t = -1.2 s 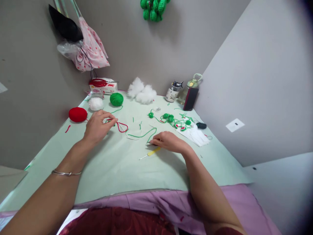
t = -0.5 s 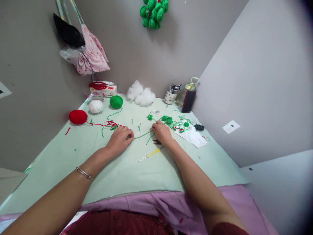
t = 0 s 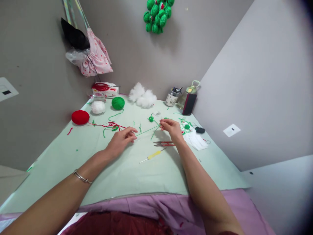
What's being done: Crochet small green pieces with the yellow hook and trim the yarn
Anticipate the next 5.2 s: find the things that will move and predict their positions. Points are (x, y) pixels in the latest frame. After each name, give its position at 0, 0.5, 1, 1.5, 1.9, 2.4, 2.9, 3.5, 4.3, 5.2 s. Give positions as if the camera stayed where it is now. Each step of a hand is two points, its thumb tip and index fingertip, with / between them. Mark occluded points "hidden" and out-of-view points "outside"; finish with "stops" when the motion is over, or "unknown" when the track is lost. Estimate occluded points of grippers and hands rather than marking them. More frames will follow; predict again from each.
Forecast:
loose green yarn strand: (148, 131) (155, 133) (158, 136) hidden hidden hidden hidden hidden hidden hidden
thin metal yarn needle: (159, 122) (174, 116) (185, 114) hidden hidden hidden hidden hidden hidden hidden
left hand: (136, 137)/(137, 135) (141, 144)/(140, 148) (144, 148)/(141, 151) (142, 138)/(140, 143) (141, 136)/(140, 136) (145, 142)/(145, 137) (144, 141)/(142, 138) (143, 138)/(142, 138) (144, 142)/(145, 142) (143, 138)/(139, 139)
right hand: (161, 122)/(160, 121) (173, 115)/(175, 117) (181, 114)/(182, 116) (177, 129)/(177, 130) (182, 124)/(181, 127) (147, 139)/(147, 143) (144, 138)/(144, 142) (150, 134)/(149, 136) (147, 139)/(146, 141) (142, 144)/(134, 145)

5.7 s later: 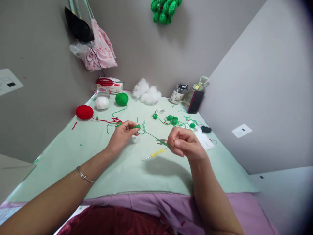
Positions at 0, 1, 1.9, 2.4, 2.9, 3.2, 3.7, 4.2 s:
small green crocheted watermelon piece: (137, 127) (141, 131) (141, 128) (142, 133) (142, 132) (142, 133) stops
left hand: (141, 128)/(137, 127) (144, 133)/(140, 130) (141, 130)/(137, 130) (145, 135)/(141, 134) (145, 134)/(141, 133) (145, 134)/(142, 133) stops
right hand: (174, 142)/(173, 145) (157, 133)/(152, 129) (153, 132)/(149, 133) (151, 130)/(149, 132) (148, 137)/(148, 140) (148, 135)/(149, 135) (148, 136)/(143, 136) (146, 136)/(147, 137)

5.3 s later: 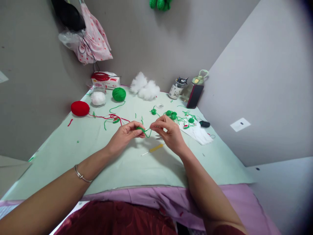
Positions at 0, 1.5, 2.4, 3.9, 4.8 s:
right hand: (153, 127)/(149, 128) (153, 127)/(150, 130) (148, 130)/(146, 132) (145, 134)/(142, 135) (146, 132)/(143, 134)

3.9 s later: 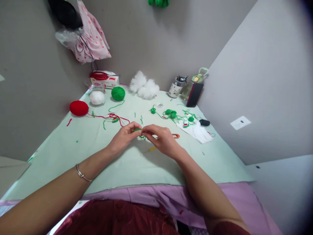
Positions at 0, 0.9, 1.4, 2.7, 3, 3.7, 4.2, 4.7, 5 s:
left hand: (144, 131)/(143, 131) (144, 130)/(142, 131) (144, 129)/(141, 130) (144, 132)/(144, 132) (144, 132)/(144, 132) (145, 133)/(145, 134) (145, 132)/(144, 133) (145, 135)/(143, 134) (144, 137)/(141, 135)
right hand: (144, 134)/(142, 134) (145, 131)/(142, 133) (149, 131)/(143, 134) (154, 129)/(150, 131) (154, 130)/(150, 131) (152, 132)/(148, 134) (147, 132)/(143, 132) (147, 132)/(142, 136) (159, 120)/(159, 124)

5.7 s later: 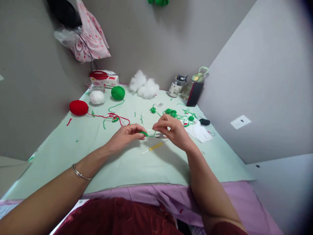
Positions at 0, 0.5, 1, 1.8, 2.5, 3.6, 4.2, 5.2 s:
right hand: (155, 127)/(153, 130) (154, 130)/(151, 133) (151, 133)/(149, 136) (150, 131)/(147, 131) (167, 115)/(166, 119) (153, 131)/(152, 134) (153, 133)/(151, 136) (145, 133)/(141, 135)

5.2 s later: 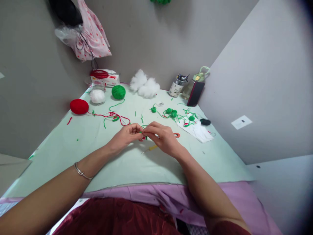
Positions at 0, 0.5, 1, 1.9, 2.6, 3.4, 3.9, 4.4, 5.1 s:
thin metal yarn needle: hidden hidden hidden hidden hidden (184, 108) (150, 131) stops
right hand: (146, 133)/(141, 135) (170, 114)/(168, 120) (162, 120)/(162, 122) (154, 131)/(151, 134) (148, 132)/(142, 126) (188, 104)/(185, 108) (154, 130)/(152, 133) (151, 132)/(149, 135) (152, 132)/(150, 134)

